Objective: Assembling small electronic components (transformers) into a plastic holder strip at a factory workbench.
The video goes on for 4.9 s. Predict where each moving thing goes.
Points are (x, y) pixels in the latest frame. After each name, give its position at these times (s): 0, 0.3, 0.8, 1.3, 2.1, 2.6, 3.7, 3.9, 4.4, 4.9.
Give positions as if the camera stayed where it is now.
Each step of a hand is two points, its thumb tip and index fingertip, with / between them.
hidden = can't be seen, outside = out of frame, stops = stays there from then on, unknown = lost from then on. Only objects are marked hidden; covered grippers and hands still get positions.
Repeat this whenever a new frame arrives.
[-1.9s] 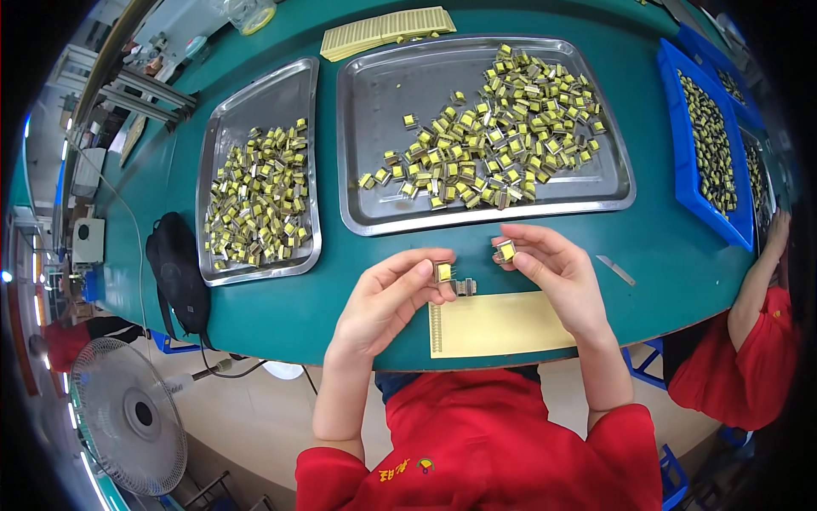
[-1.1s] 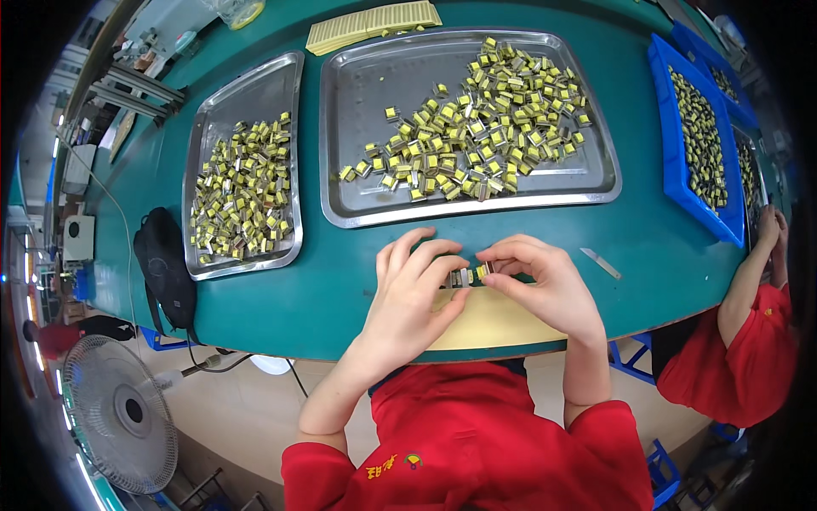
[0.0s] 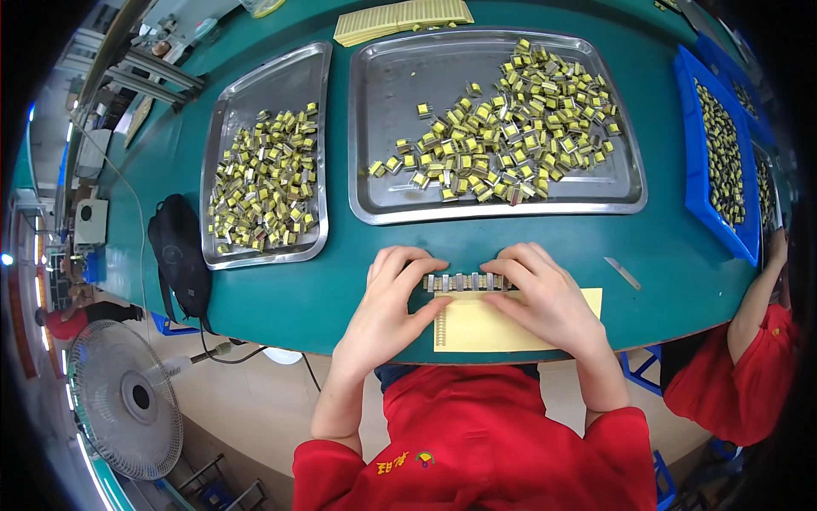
small yellow transformer: (378, 169) (378, 169) (378, 169) (377, 168) (461, 246) (519, 281) stops
small yellow transformer: hidden hidden hidden (411, 161) (514, 242) (550, 277) (534, 278) stops
small yellow transformer: hidden hidden hidden hidden (387, 190) (387, 190) (384, 189) (400, 185) (517, 266) (547, 279)
small yellow transformer: hidden hidden hidden hidden hidden hidden (509, 191) (519, 188) (567, 252) (571, 275)
left hand: (444, 301)/(442, 265) (442, 298)/(442, 268) (441, 297)/(440, 253) (378, 177)/(368, 155) (451, 255)/(461, 227) (514, 294)/(529, 271) (384, 195)/(374, 176) (401, 192)/(397, 171) (519, 283)/(522, 244) (535, 291)/(554, 265)
right hand: (492, 303)/(487, 268) (475, 294)/(465, 263) (507, 267)/(506, 236) (431, 191)/(417, 177) (508, 261)/(499, 229) (547, 290)/(548, 263) (513, 212)/(513, 183) (525, 202)/(522, 176) (580, 257)/(569, 227) (580, 281)/(585, 243)

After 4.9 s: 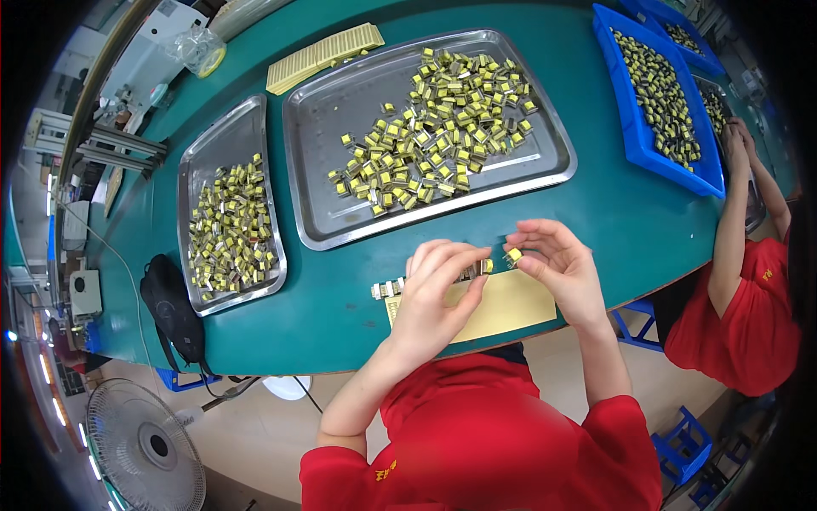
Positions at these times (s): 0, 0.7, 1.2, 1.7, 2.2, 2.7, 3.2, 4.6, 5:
small yellow transformer: (513, 257) (498, 263) stops
small yellow transformer: hidden hidden hidden (429, 194) (452, 205) (503, 246) (516, 261) stops
small yellow transformer: hidden hidden (461, 186) (469, 193) (523, 228) (542, 255) (528, 258) stops
left hand: (478, 280)/(486, 252) (481, 284)/(483, 247) (413, 202)/(414, 192) (428, 203)/(429, 188) (448, 206)/(448, 191) (503, 258)/(509, 232) (507, 273)/(521, 246) (491, 280)/(495, 247) (440, 193)/(456, 183)
right hand: (520, 260)/(517, 223) (505, 276)/(484, 229) (463, 197)/(462, 178) (478, 194)/(478, 188) (529, 229)/(521, 217) (550, 240)/(533, 238) (530, 267)/(527, 245) (521, 272)/(517, 247) (492, 167)/(487, 146)

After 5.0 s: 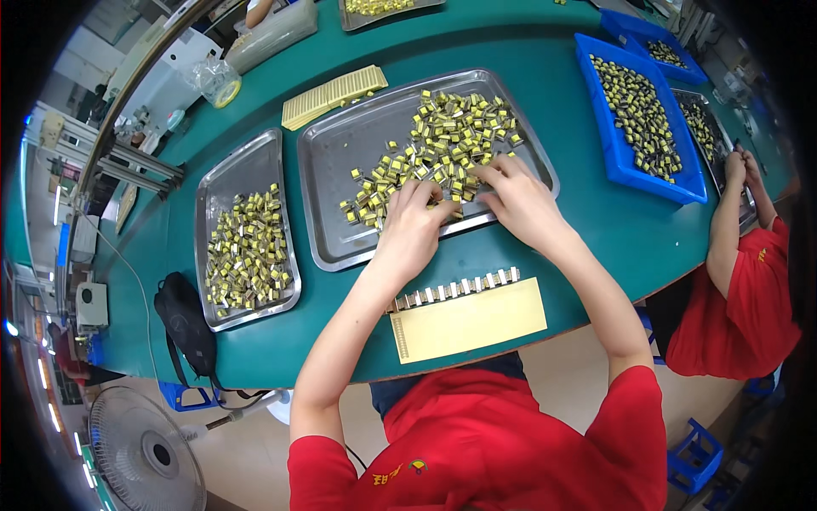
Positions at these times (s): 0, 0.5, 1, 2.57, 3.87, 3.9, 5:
small yellow transformer: (456, 211) (466, 216) (458, 228) (530, 269) stops
small yellow transformer: hidden (483, 182) (490, 202) (542, 265) (536, 268) stops
small yellow transformer: hidden hidden hidden hidden (460, 223) (450, 229) (370, 308)
small metal blade: hidden (546, 255) hidden hidden (553, 258) (553, 257) (583, 238)
left hand: (439, 220)/(453, 211) (463, 228)/(467, 209) (454, 229)/(455, 214) (526, 281)/(530, 258) (453, 232)/(456, 213) (446, 240)/(451, 221) (369, 319)/(375, 290)
right hand: (484, 196)/(480, 177) (489, 192)/(483, 176) (503, 207)/(493, 196) (548, 276)/(542, 253) (566, 264)/(566, 251) (568, 263)/(568, 250) (581, 253)/(586, 248)

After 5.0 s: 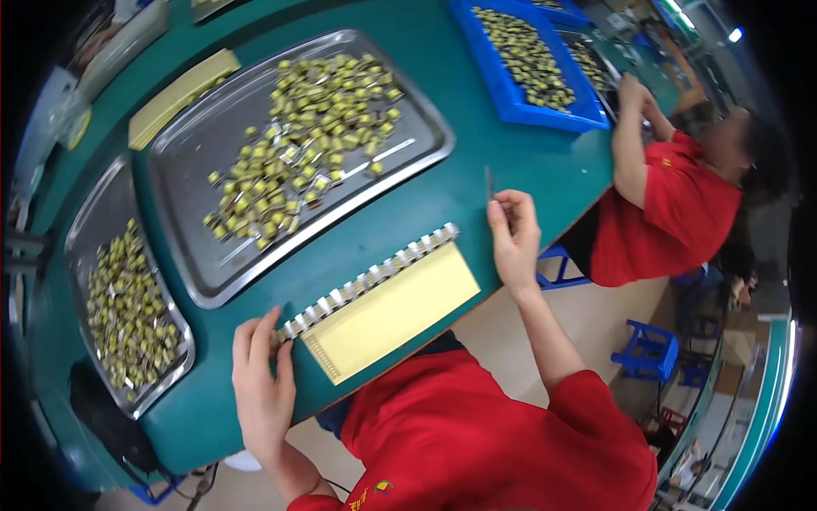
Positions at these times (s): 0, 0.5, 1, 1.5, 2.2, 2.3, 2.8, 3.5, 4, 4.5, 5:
small metal blade: (490, 187) (484, 192) (485, 192) (482, 209) (430, 316) (432, 318) (424, 331) (411, 372) (407, 371) (404, 367) (399, 360)
yellow label sheet: (391, 312) (391, 312) (391, 312) (391, 312) (394, 309) (397, 308) (424, 296) stops
left hand: (282, 347)/(276, 312) (289, 342)/(285, 314) (293, 345)/(282, 312) (325, 388)/(323, 372) (370, 386)/(359, 366) (375, 385)/(367, 364) (400, 380)/(394, 354) (377, 383)/(379, 365) stops
right hand: (491, 203)/(495, 197) (489, 204)/(492, 194) (488, 205)/(492, 194) (488, 227)/(489, 211) (443, 335)/(443, 316) (442, 338)/(442, 322) (430, 349)/(434, 341) (422, 385)/(424, 379) (415, 386)/(419, 380) (412, 382)/(416, 374) (411, 377)/(411, 370)

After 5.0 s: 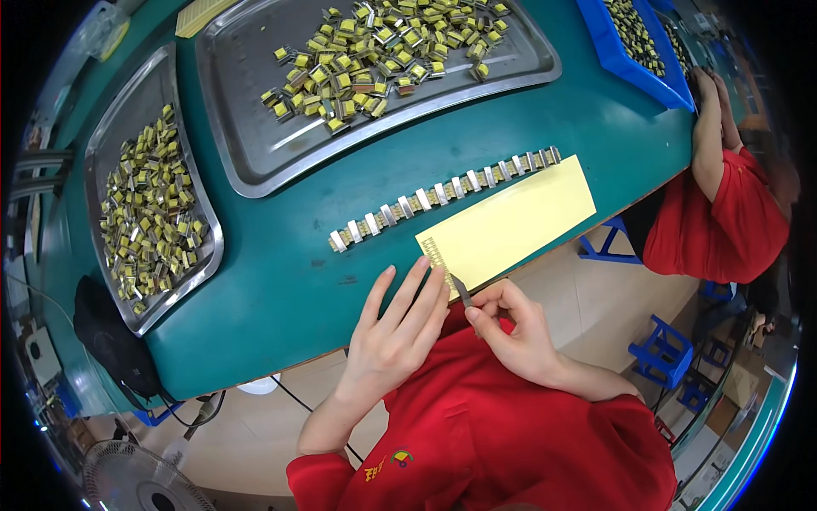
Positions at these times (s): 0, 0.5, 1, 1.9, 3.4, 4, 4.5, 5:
left hand: (432, 312)/(441, 288) (436, 315)/(437, 292) (433, 314)/(440, 292) (436, 308)/(445, 283) (430, 315)/(437, 289) (421, 308)/(428, 290) (409, 309)/(425, 288) (416, 315)/(427, 286)
right hand: (472, 313)/(474, 305) (472, 305)/(475, 300) (472, 303)/(477, 300) (471, 304)/(476, 299) (468, 309)/(469, 308) (461, 311)/(466, 315) (459, 315)/(463, 317) (467, 309)/(477, 321)

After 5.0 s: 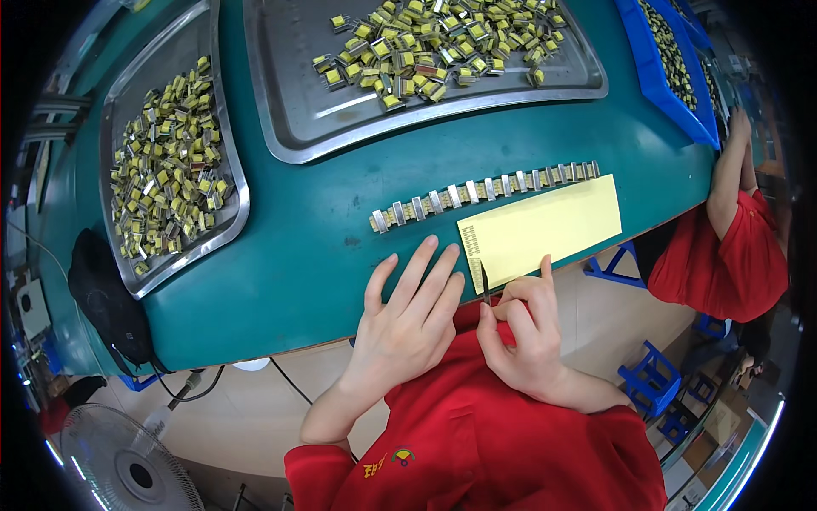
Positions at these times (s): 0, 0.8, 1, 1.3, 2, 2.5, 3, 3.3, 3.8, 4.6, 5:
small metal blade: (485, 284) (484, 282) (484, 282) (483, 281) (492, 280) (471, 214) (410, 200) (418, 214) stops

